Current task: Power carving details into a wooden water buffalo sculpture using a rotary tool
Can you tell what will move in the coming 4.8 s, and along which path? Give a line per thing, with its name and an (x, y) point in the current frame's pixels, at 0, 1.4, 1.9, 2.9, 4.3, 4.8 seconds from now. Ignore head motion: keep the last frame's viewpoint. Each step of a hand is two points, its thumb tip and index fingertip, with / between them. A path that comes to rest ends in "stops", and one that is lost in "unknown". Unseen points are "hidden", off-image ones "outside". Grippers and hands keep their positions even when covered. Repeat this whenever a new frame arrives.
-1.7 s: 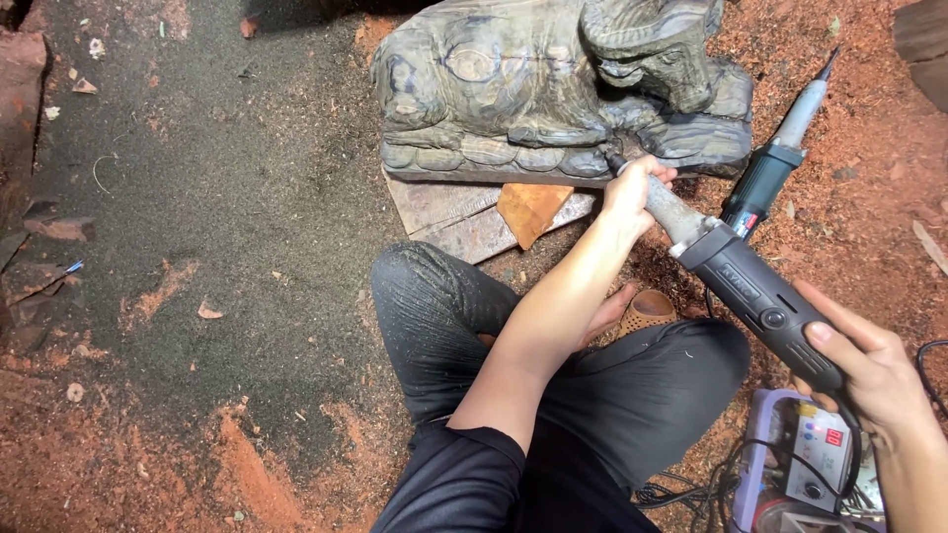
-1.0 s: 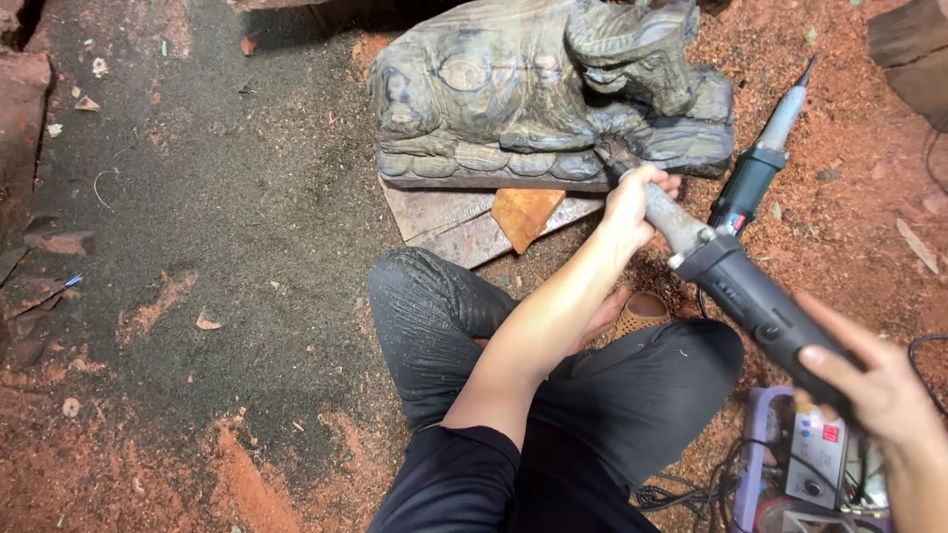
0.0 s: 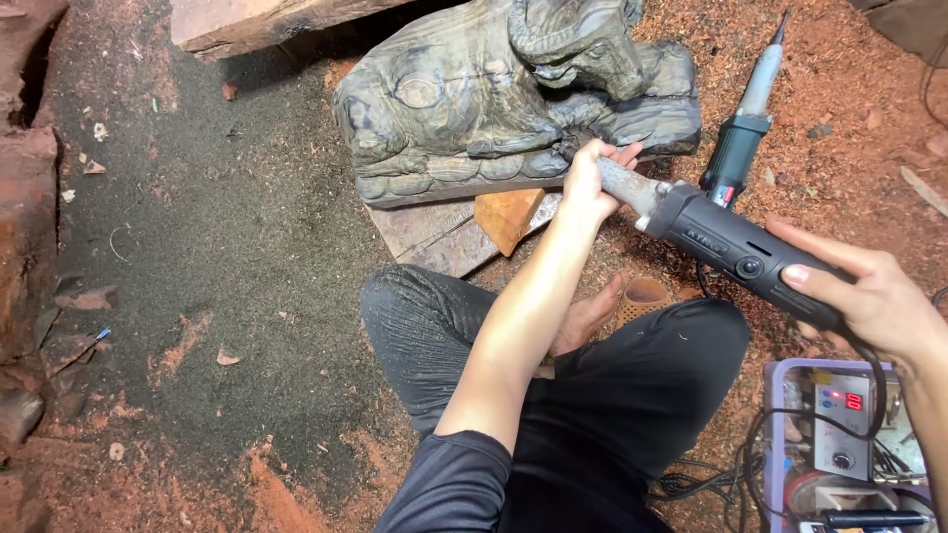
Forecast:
black and silver rotary grinder: (702, 230) (598, 378) (600, 383) (619, 354) (710, 228) (714, 220)
left hand: (608, 153)/(615, 144) (634, 294)/(634, 286) (612, 303)/(623, 298) (614, 262)/(618, 248) (602, 149)/(615, 132) (604, 149)/(617, 134)
right hand: (791, 279)/(777, 227) (667, 425)/(693, 416) outside (659, 447)/(647, 378) (805, 277)/(797, 222) (818, 269)/(804, 221)

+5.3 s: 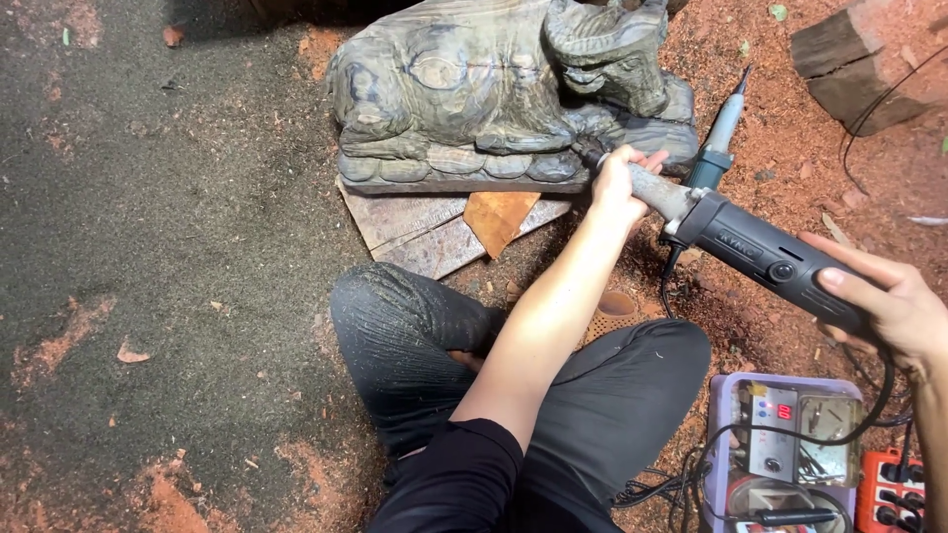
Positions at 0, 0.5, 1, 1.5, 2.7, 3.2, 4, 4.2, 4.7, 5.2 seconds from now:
black and silver rotary grinder: (732, 235) (720, 245) (714, 249) (709, 251) (698, 315) (605, 380) (609, 378) (593, 366) (580, 363) (567, 353)
carved wooden water buffalo sculpture: (511, 93) (511, 93) (511, 93) (511, 93) (511, 93) (511, 93) (511, 93) (511, 93) (544, 89) (528, 89)
left hand: (636, 159)/(642, 147) (638, 162)/(640, 149) (643, 163)/(647, 150) (647, 164)/(652, 154) (702, 185)/(732, 189) (642, 307)/(647, 303) (629, 306)/(639, 303) (613, 294)/(621, 287) (590, 288)/(599, 280) (593, 281)/(602, 275)
right hand: (823, 280)/(810, 238) (807, 300)/(800, 256) (794, 309)/(793, 266) (786, 318)/(790, 271) (718, 427)/(757, 376) (665, 491)/(671, 490) (851, 521)/(875, 520) (702, 359)/(712, 347) (699, 128)/(704, 120) (657, 181)/(679, 168)

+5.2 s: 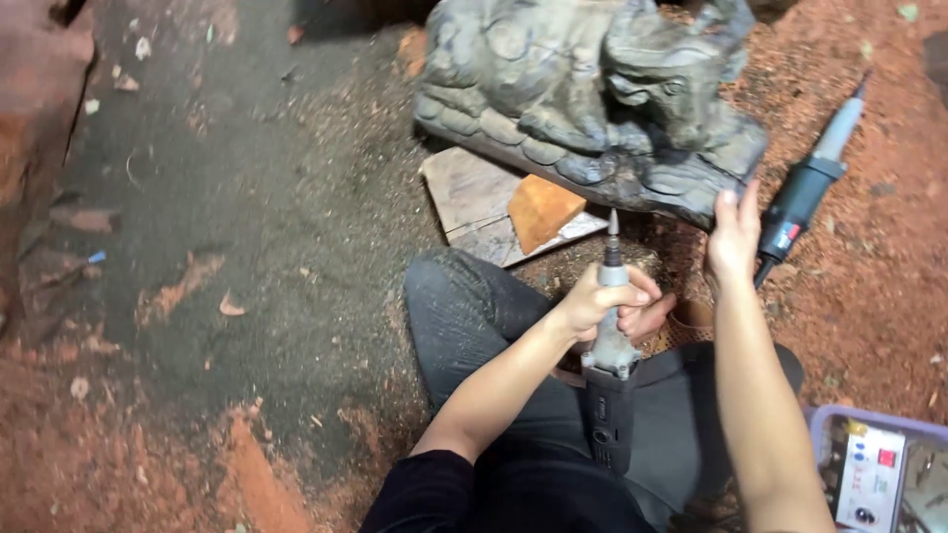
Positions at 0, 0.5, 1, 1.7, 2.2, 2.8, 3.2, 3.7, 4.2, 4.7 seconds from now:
black and silver rotary grinder: (610, 373) (622, 373) (630, 333) (609, 361) (636, 388) (651, 390) (654, 393) (632, 392) (659, 400) (660, 400)
carved wooden water buffalo sculpture: (587, 101) (569, 122) stops
left hand: (642, 299)/(653, 294) (629, 271)/(634, 244) (626, 229)/(626, 231) (606, 268)/(618, 249) (636, 318)/(662, 313) (657, 313)/(677, 313) (661, 314)/(684, 315) (636, 320)/(658, 319) (662, 324)/(686, 326) (664, 323)/(687, 326)
right hand: (729, 193)/(757, 178) (637, 449)/(646, 378) (662, 418)/(664, 355) (630, 462)/(646, 381) (721, 516)/(731, 516) outside outside outside outside outside

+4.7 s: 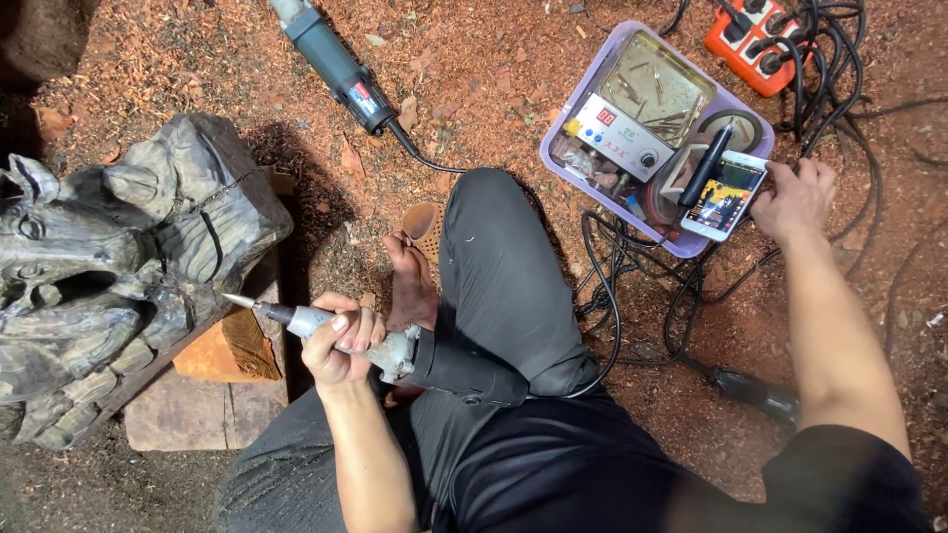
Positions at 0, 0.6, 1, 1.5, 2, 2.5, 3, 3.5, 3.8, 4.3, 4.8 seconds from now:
black and silver rotary grinder: (413, 357) (418, 356) (420, 354) (420, 355) (419, 354) (423, 349) (427, 345) (405, 365) (396, 377) (351, 382) (346, 384)
left hand: (340, 321)/(348, 304) (345, 320)/(352, 303) (345, 319)/(353, 302) (347, 319)/(354, 303) (347, 318)/(354, 303) (350, 314)/(357, 298) (354, 311)/(361, 296) (349, 310)/(349, 294) (302, 334)/(300, 294) (253, 335)/(259, 330) (247, 337)/(251, 331)
right hand: (774, 205)/(772, 165) (765, 207)/(742, 185) (760, 212)/(733, 189) (779, 177)/(784, 162) (757, 203)/(733, 191) (775, 192)/(770, 155) (771, 180)/(761, 158) (528, 347)/(493, 293) (479, 413)/(427, 343) (413, 427)/(387, 359) (407, 432)/(373, 360)

